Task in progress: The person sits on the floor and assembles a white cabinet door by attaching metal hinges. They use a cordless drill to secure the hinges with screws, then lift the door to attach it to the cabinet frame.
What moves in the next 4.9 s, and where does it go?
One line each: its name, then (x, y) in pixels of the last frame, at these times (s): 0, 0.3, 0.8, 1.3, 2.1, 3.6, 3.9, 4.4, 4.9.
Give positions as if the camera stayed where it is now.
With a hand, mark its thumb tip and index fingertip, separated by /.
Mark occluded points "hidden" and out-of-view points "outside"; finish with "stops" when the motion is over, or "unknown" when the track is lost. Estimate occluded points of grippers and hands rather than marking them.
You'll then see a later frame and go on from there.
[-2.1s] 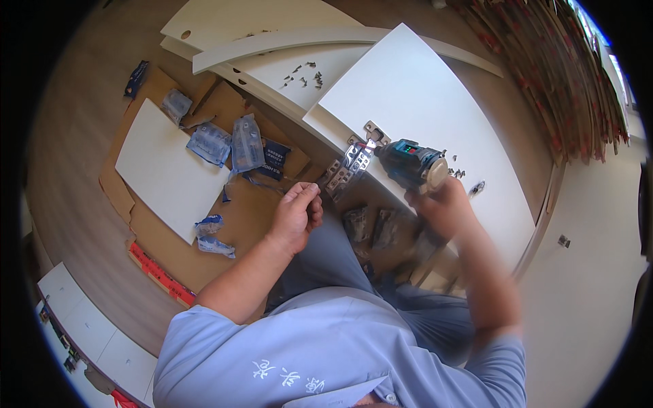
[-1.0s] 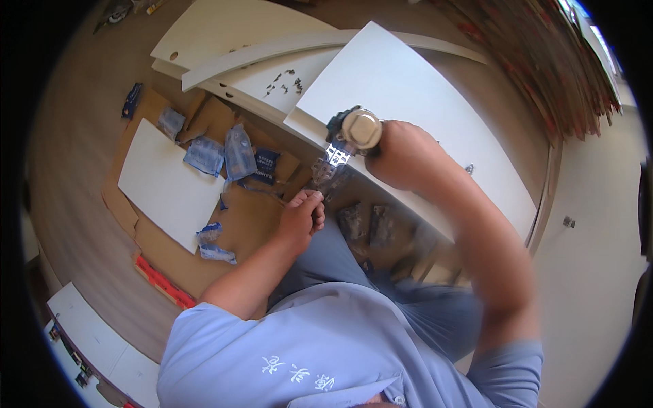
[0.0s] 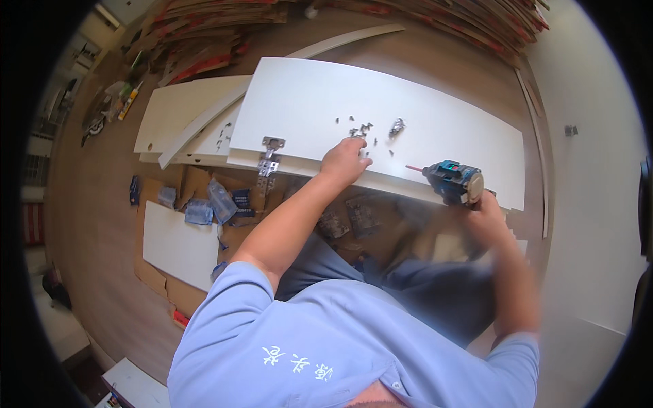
teal cordless drill: (454, 183) (451, 182) (419, 166) (376, 145) (324, 140) (442, 180) (440, 182) (423, 174) (393, 172)
small metal screw: (366, 154) (374, 158) (354, 163) (312, 142) (278, 144) hidden hidden hidden hidden
small metal screw: (337, 120) (337, 120) (337, 120) (337, 120) (337, 120) hidden (331, 109) (333, 127) (321, 171)
left hand: (367, 159)/(362, 147) (374, 159)/(376, 159) (346, 158)/(351, 160) (279, 172)/(260, 154) (279, 181)/(276, 154) (338, 128)/(339, 115) (329, 122)/(327, 120) (330, 134)/(330, 125) (320, 176)/(328, 154)
right hand: (455, 211)/(455, 201) (448, 209)/(444, 196) (420, 197)/(411, 179) (372, 174)/(371, 164) (330, 164)/(330, 154) (442, 209)/(442, 201) (440, 211)/(441, 199) (425, 206)/(423, 195) (396, 206)/(389, 194)

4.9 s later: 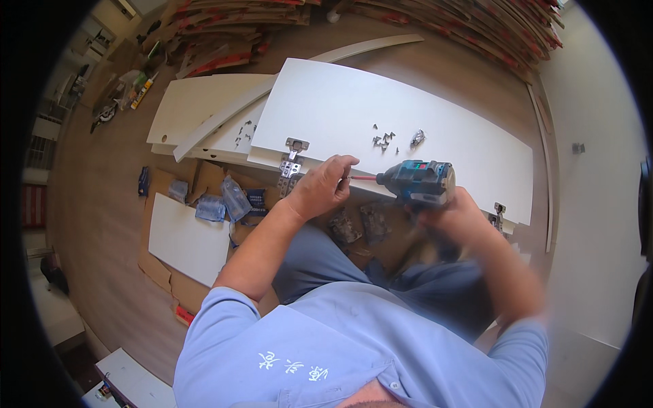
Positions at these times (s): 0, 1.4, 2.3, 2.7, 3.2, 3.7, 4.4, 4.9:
teal cordless drill: (418, 183) (338, 130) (297, 121) (277, 120) (511, 206) (522, 247) (500, 267) (536, 264)
small metal screw: (349, 176) (287, 139) hidden hidden hidden hidden hidden hidden
small metal screw: (412, 163) (412, 163) (412, 163) (412, 163) (412, 163) (419, 168) (484, 232) (520, 216)
left hand: (344, 181)/(354, 160) (295, 191)/(279, 170) (296, 204)/(286, 178) (295, 202)/(284, 177) (382, 183)/(384, 172) (418, 175)/(416, 169) (476, 233)/(471, 233) (475, 219)/(492, 208)
right hand: (419, 215)/(413, 203) (342, 156)/(346, 155) (316, 138)/(323, 133) (297, 138)/(304, 135) (498, 230)/(499, 216) (512, 263)/(518, 249) (499, 286)/(502, 269) (526, 271)/(534, 262)

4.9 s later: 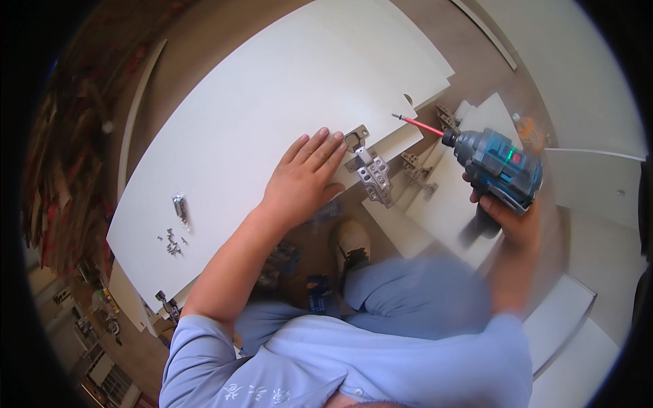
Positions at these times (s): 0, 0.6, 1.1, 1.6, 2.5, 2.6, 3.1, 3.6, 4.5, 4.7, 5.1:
teal cordless drill: (497, 169) (468, 164) (458, 158) (450, 153) (385, 220) (362, 234) (357, 225) (341, 264) (440, 163) (424, 159) (421, 157)
white cabinet door: (265, 128) (278, 131) (276, 135) (261, 140) (240, 147) stops
small metal screw: (396, 116) (369, 137) (368, 135) (364, 132) hidden hidden hidden hidden hidden hidden hidden
small metal screw: (160, 238) (160, 238) (160, 238) (160, 238) (160, 238) (160, 238) (163, 227) (245, 243) (343, 146) stops
right hand: (481, 201)/(492, 164) (460, 194)/(464, 160) (454, 186)/(453, 157) (452, 185)/(445, 153) (389, 254)/(387, 231) (375, 269)/(372, 252) (373, 263)/(372, 242) (353, 295)/(342, 275) (433, 203)/(432, 181) (423, 199)/(420, 175) (421, 197)/(418, 173)

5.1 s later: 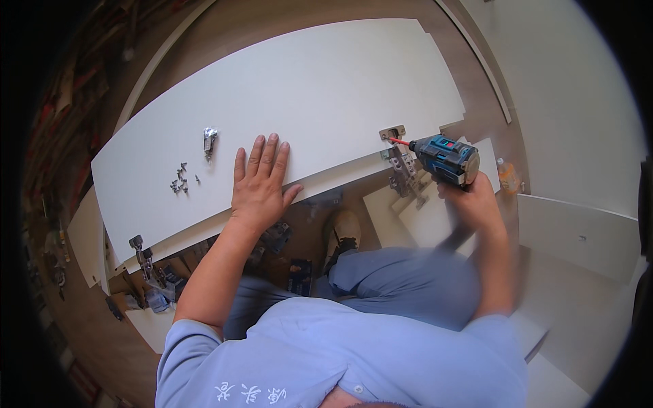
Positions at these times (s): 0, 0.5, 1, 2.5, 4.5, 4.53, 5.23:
teal cordless drill: (446, 160) (446, 152) (425, 117) hidden hidden hidden hidden
small metal fitting in clear bag: (209, 142) (209, 142) (209, 142) (209, 142) (209, 142) (209, 142) (166, 217)
bunch of small screws: (180, 180) (180, 180) (180, 180) (180, 180) (110, 258) (114, 251) (114, 251)
right hand: (441, 188)/(439, 172) (441, 181)/(442, 168) (442, 154)/(444, 148) (277, 205)/(253, 186) (191, 214)/(173, 199) (191, 214)/(174, 199) (175, 210)/(166, 203)

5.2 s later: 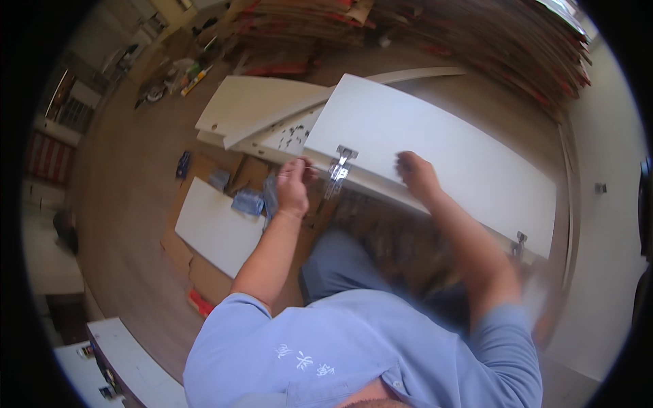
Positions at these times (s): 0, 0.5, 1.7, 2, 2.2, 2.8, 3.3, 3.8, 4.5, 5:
small metal fitting in clear bag: (401, 166) (369, 263) hidden hidden hidden hidden hidden (377, 228) hidden hidden
left hand: (297, 161)/(304, 158) (362, 241)/(374, 247) (374, 219)/(364, 211) (371, 216)/(366, 214) (365, 208)/(366, 211) (355, 218)/(350, 206) (365, 225)/(360, 215) (383, 219)/(384, 222) (415, 207)/(413, 206) (417, 198)/(415, 197)
right hand: (401, 170)/(398, 160) (377, 266)/(366, 259) (482, 290)/(484, 254) (486, 297)/(490, 260) (487, 301)/(490, 261) (494, 322)/(498, 286) (495, 317)/(497, 281) (498, 316)/(498, 282) (504, 321)/(504, 288) (508, 319)/(510, 286)

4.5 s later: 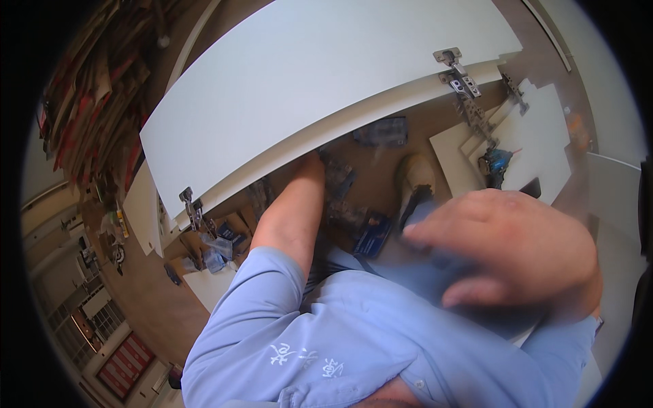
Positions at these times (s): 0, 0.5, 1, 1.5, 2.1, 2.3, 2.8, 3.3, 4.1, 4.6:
small metal fitting in clear bag: hidden hidden hidden (252, 268) (218, 283) (222, 293) (220, 274) (219, 273) (215, 270) (214, 275)
left hand: (318, 127)/(316, 127) (311, 117)/(309, 118) (306, 167)/(303, 166) (242, 242)/(250, 237) (199, 264)/(210, 249) (196, 274)/(204, 263) (212, 278)/(213, 263) (200, 265)/(209, 258) (200, 258)/(209, 247) (201, 257)/(204, 247)
right hand: (452, 301)/(423, 234) (460, 293)/(432, 226) (425, 271)/(395, 207) (251, 261)/(243, 254) (250, 310)/(225, 305) (240, 305)/(223, 298) (210, 270)/(221, 260) (222, 277)/(224, 264) (228, 283)/(206, 275) (232, 295)/(211, 295)

